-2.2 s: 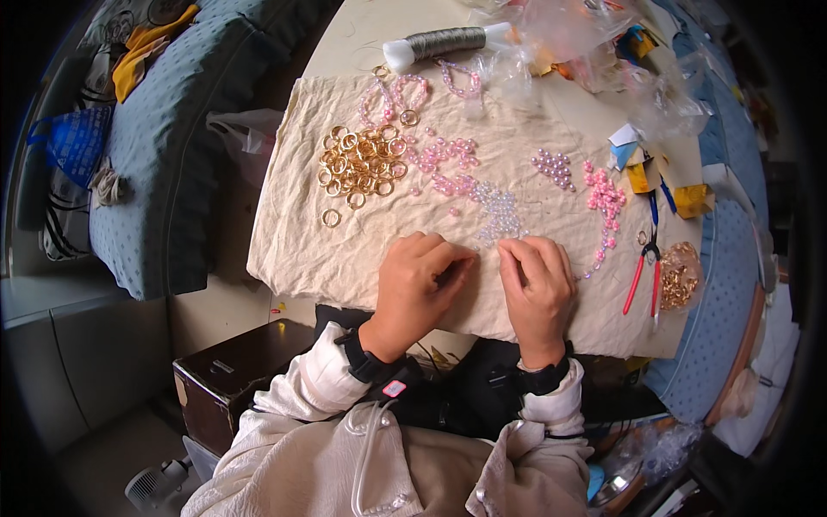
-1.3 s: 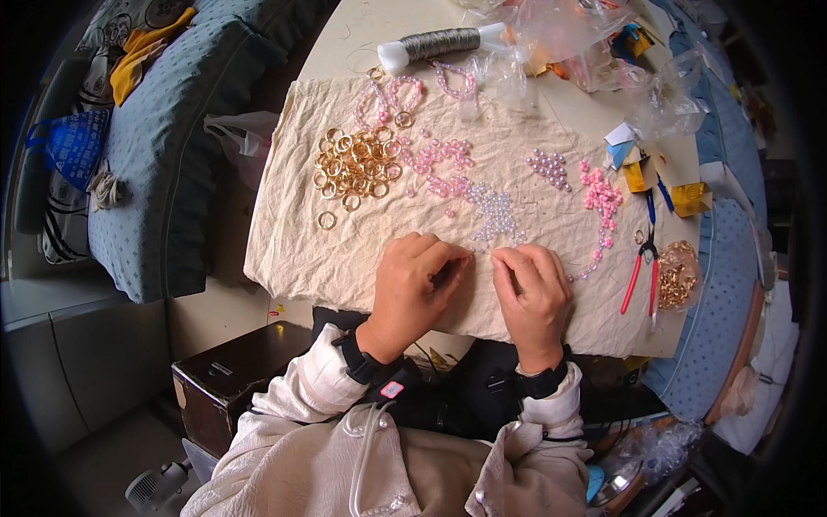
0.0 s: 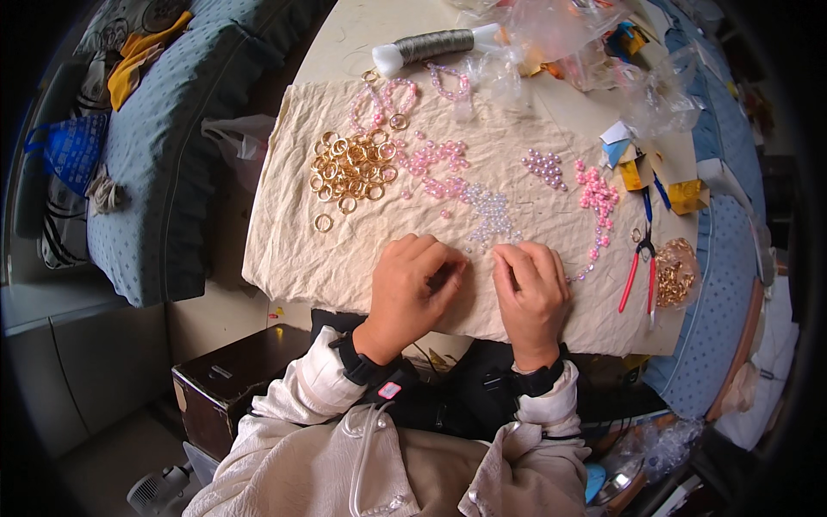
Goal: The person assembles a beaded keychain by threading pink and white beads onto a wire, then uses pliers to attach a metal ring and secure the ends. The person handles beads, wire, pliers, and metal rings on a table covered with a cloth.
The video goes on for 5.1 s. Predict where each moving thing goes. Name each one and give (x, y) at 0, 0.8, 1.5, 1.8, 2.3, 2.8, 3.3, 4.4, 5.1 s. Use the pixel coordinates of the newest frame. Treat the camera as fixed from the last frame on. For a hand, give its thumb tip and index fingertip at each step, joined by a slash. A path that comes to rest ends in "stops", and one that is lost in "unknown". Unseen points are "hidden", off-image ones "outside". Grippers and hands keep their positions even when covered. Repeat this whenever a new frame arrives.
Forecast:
wire strand of pink and lilac beads: (589, 266) (581, 266) (577, 268) (576, 271) (588, 270) (582, 272) (580, 274) (596, 246) (594, 246)
left hand: (459, 271)/(457, 264) (470, 253)/(467, 247) (466, 267)/(460, 262) (469, 273)/(462, 267) (468, 279)/(464, 272) (469, 278)/(464, 269) (473, 261)/(475, 251) (548, 170)/(563, 151) (590, 162)/(590, 161)
right hand: (501, 256)/(503, 247) (488, 258)/(493, 249) (488, 278)/(494, 266) (488, 280)/(493, 271) (504, 266)/(508, 258) (499, 265)/(504, 256) (495, 264)/(500, 255) (549, 269)/(557, 268) (607, 229)/(615, 228)

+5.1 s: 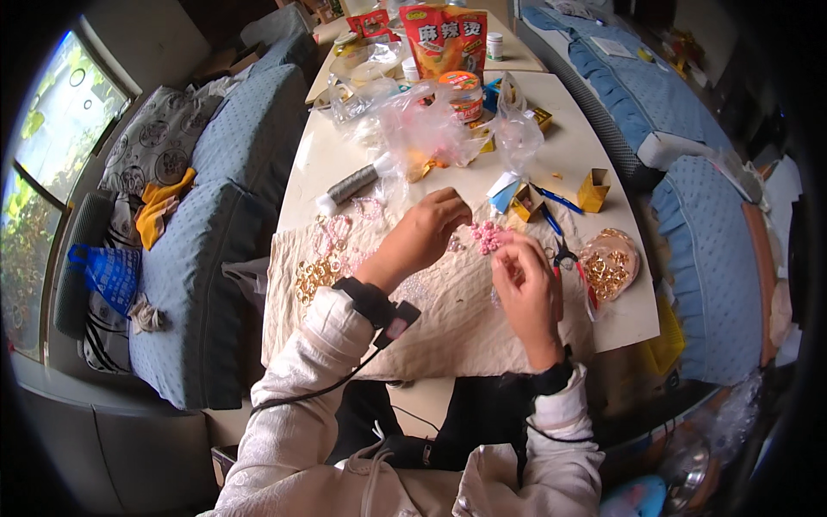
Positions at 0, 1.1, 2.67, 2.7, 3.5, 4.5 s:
wire strand of pink and lilac beads: (492, 278) (401, 327) (428, 364) (428, 363) (429, 370) (423, 363)
left hand: (464, 220)/(465, 219) (397, 317)/(416, 312) (408, 369)/(426, 333) (410, 371)/(425, 333) (407, 361)/(423, 330) (402, 338)/(418, 326)
right hand: (495, 260)/(500, 256) (416, 257)/(417, 255) (459, 287)/(456, 286) (459, 287)/(457, 287) (448, 299)/(445, 298) (454, 302)/(451, 301)

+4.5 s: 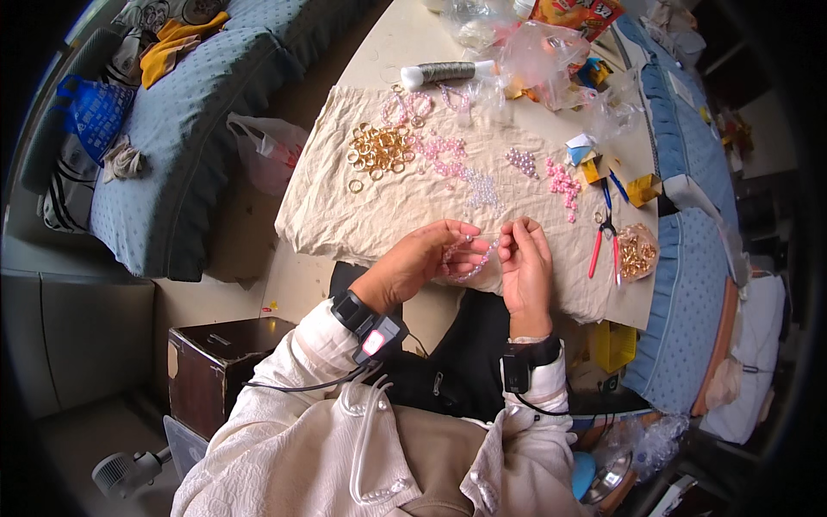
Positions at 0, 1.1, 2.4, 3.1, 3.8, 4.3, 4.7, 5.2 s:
wire strand of pink and lilac beads: (468, 271) (463, 264) (473, 259) (466, 259) (468, 268) (469, 268) (474, 261) (478, 250)
left hand: (459, 238)/(474, 232) (458, 216)/(468, 214) (475, 224)/(482, 219) (473, 226)/(480, 225) (477, 233)/(482, 218) (483, 229)/(492, 220) (477, 219)/(490, 218) (471, 212)/(485, 201)
right hand: (519, 222)/(516, 220) (472, 231)/(472, 234) (484, 225)/(485, 229) (487, 230)/(492, 230) (491, 227)/(494, 227) (489, 230)/(494, 228) (495, 227)/(502, 225) (492, 231)/(502, 234)

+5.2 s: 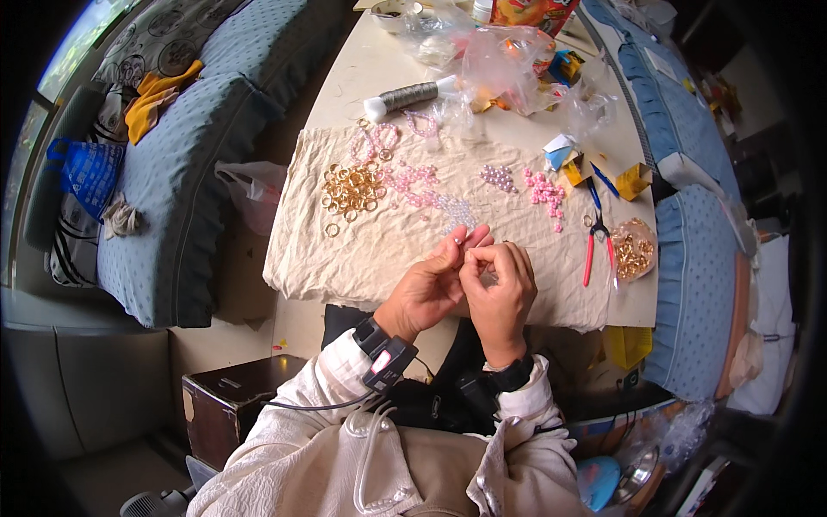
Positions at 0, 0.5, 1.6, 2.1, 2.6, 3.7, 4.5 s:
wire strand of pink and lilac beads: (460, 278) (463, 280) (466, 281) (465, 282) (466, 282) (469, 289) (460, 303)
right hand: (471, 257)/(481, 260) (472, 259)/(483, 264) (475, 261)/(488, 266) (474, 262)/(486, 267) (476, 263)/(489, 267) (490, 240)/(491, 241) (474, 240)/(472, 248)

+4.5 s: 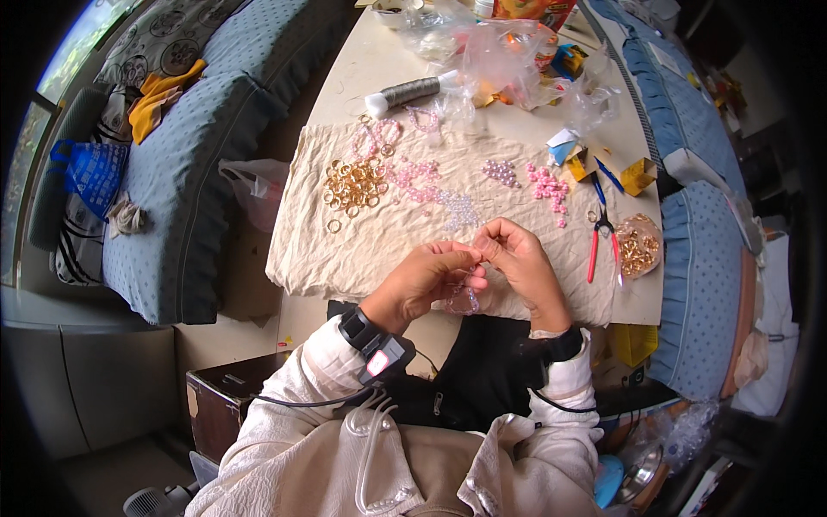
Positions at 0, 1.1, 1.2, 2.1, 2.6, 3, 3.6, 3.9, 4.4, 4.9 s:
wire strand of pink and lilac beads: (463, 299) (415, 291) (408, 283) (405, 268) (415, 270) (417, 275) stops
blue-handled cutting pliers: (602, 180) (602, 180) (602, 180) (631, 169) (463, 243) (462, 237) (461, 238) (462, 239) (462, 242) (592, 231)
left hand: (470, 251)/(477, 257) (436, 248)/(432, 252) (427, 243)/(422, 248) (416, 225)/(414, 231) (426, 230)/(424, 232) (428, 231)/(427, 233) (431, 232)/(433, 233) (431, 232)/(433, 233) (426, 236)/(427, 235) (428, 242)/(431, 242)
right hand: (476, 235)/(475, 244) (496, 224)/(499, 221) (534, 222)/(549, 215) (631, 180)/(637, 179) (482, 247)/(477, 247) (486, 240)/(477, 244) (483, 237)/(475, 245) (484, 238)/(478, 246) (471, 249)/(475, 247) (586, 242)/(605, 232)

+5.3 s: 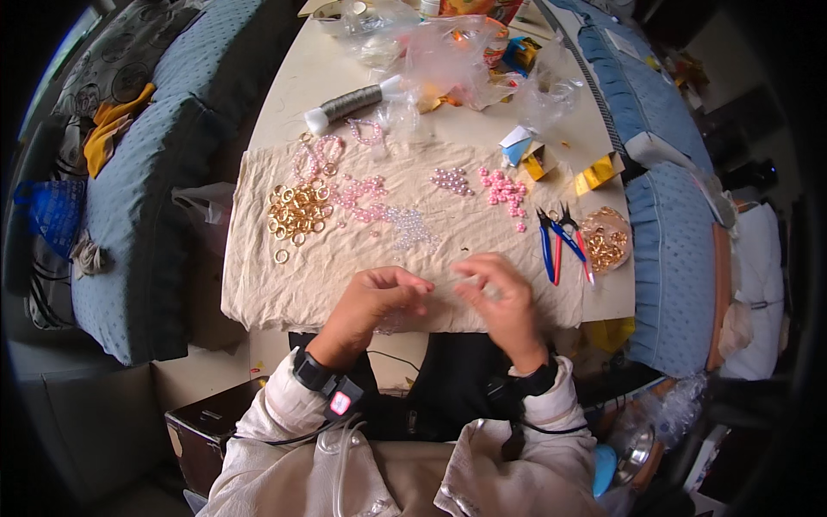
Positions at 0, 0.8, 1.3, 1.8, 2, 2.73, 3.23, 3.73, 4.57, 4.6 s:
wire strand of pink and lilac beads: (384, 324) (386, 307) (386, 288) (392, 289) (395, 290) (397, 287) (399, 287) (400, 288) (394, 297) (394, 297)
left hand: (416, 286)/(422, 287) (402, 269)/(403, 271) (399, 258)/(399, 258) (399, 257)/(400, 255) (399, 255)/(402, 253) (402, 251)/(403, 248) stops
right hand: (463, 283)/(468, 266) (454, 233)/(460, 229) (453, 213)/(457, 206) (434, 229)/(437, 225) (417, 240)/(417, 238) (413, 242)/(409, 240) stops

